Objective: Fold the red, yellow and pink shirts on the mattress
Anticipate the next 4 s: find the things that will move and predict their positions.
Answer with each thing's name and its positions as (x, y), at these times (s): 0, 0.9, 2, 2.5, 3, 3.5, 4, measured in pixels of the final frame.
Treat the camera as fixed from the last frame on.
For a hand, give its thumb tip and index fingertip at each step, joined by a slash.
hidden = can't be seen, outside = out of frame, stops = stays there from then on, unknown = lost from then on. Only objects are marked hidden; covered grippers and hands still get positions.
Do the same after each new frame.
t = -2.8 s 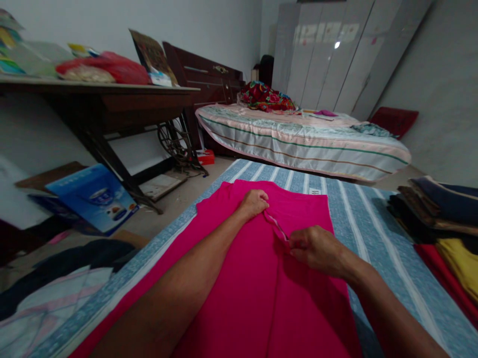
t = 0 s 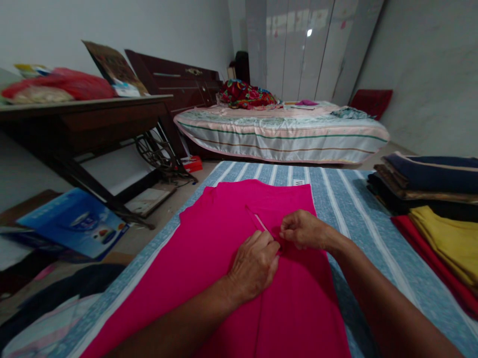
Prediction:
pink shirt: (228, 261) (227, 254) (240, 247) (244, 247) (243, 248) (247, 267) (247, 267)
left hand: (275, 255)/(277, 257) (274, 258)/(278, 243) (247, 205)/(249, 205) (274, 190)/(275, 194) (284, 195)/(286, 193) (287, 206)/(286, 196) (277, 212)/(270, 198)
right hand: (286, 238)/(286, 243) (282, 232)/(280, 234) (267, 231)/(266, 232) stops

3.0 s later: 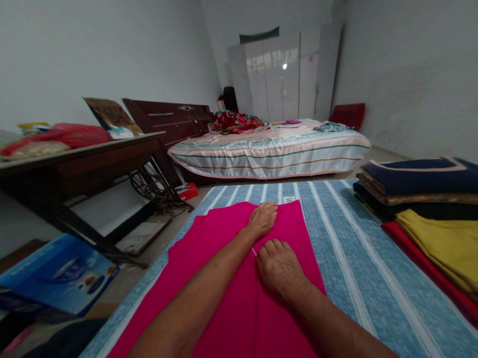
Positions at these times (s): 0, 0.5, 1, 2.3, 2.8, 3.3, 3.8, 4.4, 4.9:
pink shirt: (243, 278) (249, 303) stops
left hand: (276, 215)/(279, 213) (280, 226)/(279, 215) (270, 235)/(264, 221) outside/(207, 306) outside outside outside outside outside
right hand: (261, 259)/(262, 259) (262, 258)/(261, 258) (260, 258)/(262, 257) (263, 267)/(269, 269) (261, 273)/(267, 265) outside/(254, 316) unknown

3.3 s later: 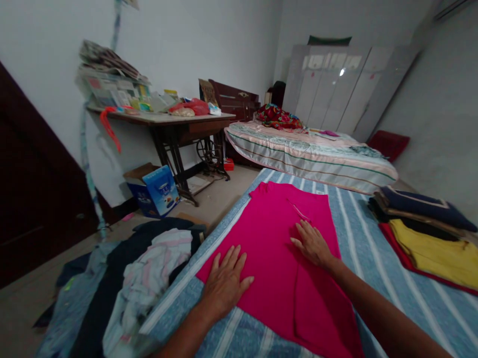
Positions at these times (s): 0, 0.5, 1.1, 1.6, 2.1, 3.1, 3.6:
right hand: (293, 240)/(296, 226) (282, 303)/(287, 273) (313, 260)/(323, 246) (314, 264)/(323, 251) (311, 277)/(320, 262) (277, 341)/(283, 297) outside/(280, 320)

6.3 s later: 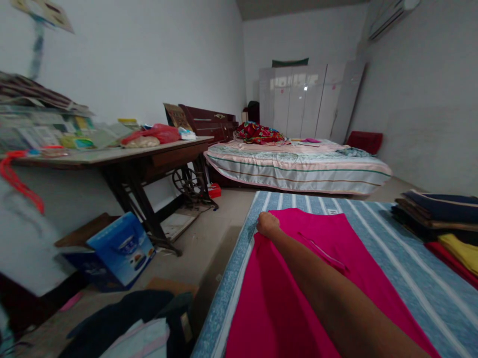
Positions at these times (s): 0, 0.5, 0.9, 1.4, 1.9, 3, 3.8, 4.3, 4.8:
pink shirt: hidden (329, 284) (342, 314) (356, 323) (399, 355) outside outside outside outside

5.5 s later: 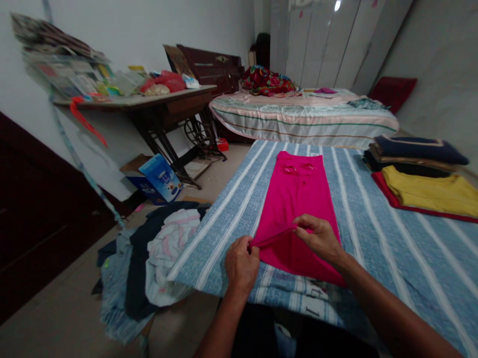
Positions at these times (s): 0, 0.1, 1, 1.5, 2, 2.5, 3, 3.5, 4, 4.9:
pink shirt: (299, 204) (299, 204) (297, 205) (297, 206) (297, 206) (297, 205) (295, 206) (293, 207) (292, 211) (288, 200)
left hand: (250, 247)/(254, 243) (250, 249)/(254, 245) (240, 250)/(243, 255) (243, 251)/(244, 249) (242, 252)/(249, 248) (244, 256)/(250, 253) (270, 211)/(271, 206) (284, 216)/(277, 202) (286, 219)/(277, 203) (280, 174)/(280, 171)
right hand: (296, 229)/(294, 232) (296, 229)/(293, 231) (295, 256)/(290, 258) (290, 259)/(285, 260) (294, 259)/(287, 260) (294, 261)/(288, 263) unknown

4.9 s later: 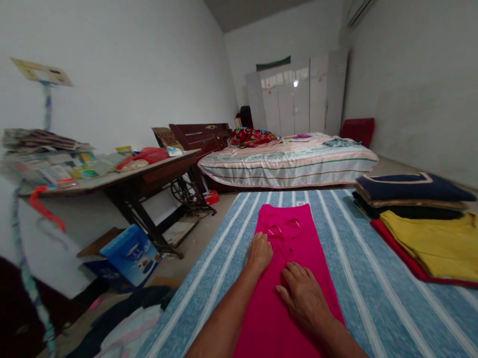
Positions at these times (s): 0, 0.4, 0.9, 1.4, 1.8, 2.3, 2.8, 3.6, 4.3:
pink shirt: (284, 283) (290, 264) (286, 259) (288, 257) (286, 255) (282, 253) stops
left hand: (267, 244)/(268, 237) (263, 229)/(266, 222) (262, 231)/(265, 222) (264, 233)/(267, 224) (267, 232)/(267, 224) (257, 215)/(265, 210) unknown
right hand: (282, 287)/(281, 278) (284, 291)/(282, 277) (279, 223)/(277, 224) (293, 214)/(290, 215) (294, 215)/(292, 217) (292, 216)/(291, 219) (292, 214)/(294, 218) (289, 210)/(293, 220) (284, 218)/(288, 224)

